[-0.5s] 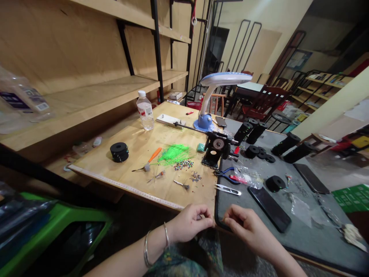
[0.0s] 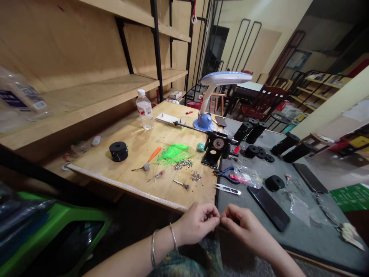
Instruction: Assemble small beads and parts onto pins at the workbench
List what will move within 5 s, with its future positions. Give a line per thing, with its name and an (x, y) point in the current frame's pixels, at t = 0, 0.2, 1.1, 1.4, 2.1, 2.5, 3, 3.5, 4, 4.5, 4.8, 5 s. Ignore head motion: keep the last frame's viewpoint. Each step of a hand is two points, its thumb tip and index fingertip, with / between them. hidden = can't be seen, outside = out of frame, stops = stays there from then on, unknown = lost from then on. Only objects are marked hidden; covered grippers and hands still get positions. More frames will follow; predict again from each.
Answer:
black foam spool: hidden hidden hidden hidden hidden hidden hidden hidden hidden (234, 221) (240, 227) (240, 228)
thin fishing line with small beads: (220, 220) (220, 223) (219, 221) (218, 221) (218, 221) (217, 221) (217, 220) (216, 220) (216, 220) (208, 225) (197, 243) (198, 241)
left hand: (185, 222)/(184, 224) (183, 223)/(182, 227) (182, 221)/(182, 224) (178, 219)/(177, 223) (180, 218)/(180, 223) (179, 219)/(178, 223) (178, 219)/(177, 222) (174, 222)/(174, 222) (175, 221)/(175, 221) (170, 221)/(168, 226) (157, 231)/(154, 239) (152, 235)/(150, 242)
right hand: (185, 216)/(191, 225) (186, 217)/(193, 226) (186, 219)/(192, 225) (188, 218)/(193, 224) (186, 217)/(188, 224) (185, 219)/(189, 223) (189, 220)/(192, 222) (189, 221)/(192, 222) (191, 220)/(194, 222) (191, 213)/(187, 211) (204, 220)/(208, 217) (198, 221)/(204, 221)

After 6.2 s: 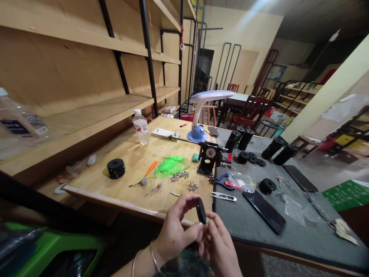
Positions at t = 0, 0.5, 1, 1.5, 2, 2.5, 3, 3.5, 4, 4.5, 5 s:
black foam spool: (201, 211) (208, 231) (203, 216) (206, 222) (198, 206) (197, 213) (199, 235) (203, 229) (202, 236) (197, 231) (196, 232)
thin fishing line with small beads: (206, 225) (206, 248) (207, 228) (207, 235) (202, 222) (197, 231) (192, 242) (196, 238) (200, 235) (204, 232) (203, 231)
left hand: (161, 224)/(163, 198) (164, 244)/(175, 208) (165, 227)/(170, 207) (168, 229)/(168, 207) (161, 213)/(159, 195) (164, 222)/(167, 209) (161, 233)/(168, 225) (169, 236)/(169, 227) (173, 231)/(166, 229) (164, 226)/(160, 226) (163, 225)/(159, 225)
right hand: (172, 219)/(164, 218) (176, 212)/(177, 221) (172, 221)/(176, 232) (172, 218)/(173, 227) (170, 216)/(164, 221) (171, 227)/(168, 231) (175, 226)/(170, 229) (171, 232)/(172, 237) (170, 233)/(171, 237) (171, 232)/(170, 231) (169, 234)/(170, 238)

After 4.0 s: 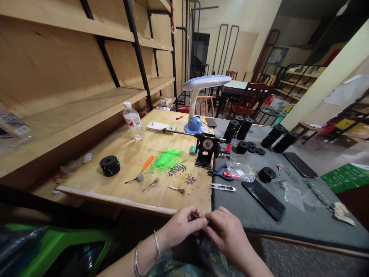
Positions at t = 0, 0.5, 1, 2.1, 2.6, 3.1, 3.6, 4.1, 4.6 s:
thin fishing line with small beads: (200, 225) (204, 222) (202, 221) hidden (207, 226) (207, 226) (206, 228) (208, 229) (209, 227)
left hand: (172, 222)/(165, 220) (162, 218)/(159, 218) (161, 217)/(158, 217) (168, 222)/(165, 213) (164, 234)/(166, 202) (168, 233)/(167, 213) (168, 233)/(168, 215) (167, 237)/(167, 218) (169, 232)/(168, 219)
right hand: (170, 224)/(170, 227) (170, 223)/(169, 222) (168, 225)/(169, 228) (172, 219)/(172, 226) (176, 214)/(177, 222) (175, 218)/(176, 226) stops

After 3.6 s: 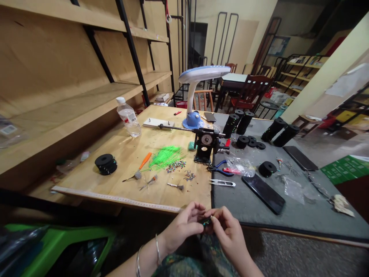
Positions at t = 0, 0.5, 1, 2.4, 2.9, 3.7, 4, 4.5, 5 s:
black foam spool: (205, 223) (206, 224) (205, 222) (203, 222) (201, 221) (191, 211) (185, 204) (179, 201) (182, 203)
small bead-headed pin: hidden hidden hidden hidden hidden hidden hidden (191, 180) (190, 202)
left hand: (167, 229)/(167, 211) (167, 233)/(167, 215) (169, 228)/(168, 215) (168, 227)/(164, 217) (169, 226)/(164, 218) (159, 213)/(152, 211) (152, 208)/(146, 208) (149, 207)/(143, 206) (151, 213)/(147, 209)
right hand: (176, 215)/(178, 223) (178, 214)/(180, 221) (177, 214)/(179, 222) (175, 216)/(175, 222) (173, 216)/(173, 224) (167, 199)/(167, 202) (161, 185)/(158, 185) (161, 185)/(160, 188) (161, 210)/(158, 213)

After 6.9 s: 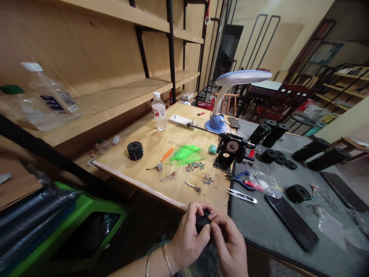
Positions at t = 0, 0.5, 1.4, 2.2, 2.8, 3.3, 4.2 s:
left hand: (170, 224)/(167, 217) (170, 218)/(167, 213) (171, 221)/(168, 216) (172, 216)/(168, 217) (172, 223)/(169, 219) (168, 211)/(167, 217) (171, 209)/(169, 216)
right hand: (177, 223)/(174, 225) (187, 222)/(181, 212) (180, 218)/(177, 221) (178, 223)/(175, 225) (179, 216)/(178, 222) (179, 220)/(177, 225) (184, 216)/(179, 210)

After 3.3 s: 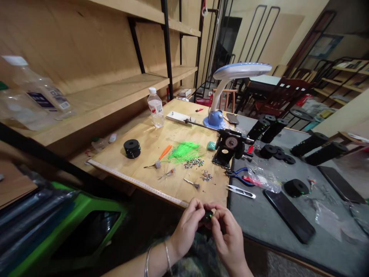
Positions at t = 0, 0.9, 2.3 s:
right hand: (178, 216)/(176, 221) (183, 212)/(178, 206) (176, 217)/(173, 219)

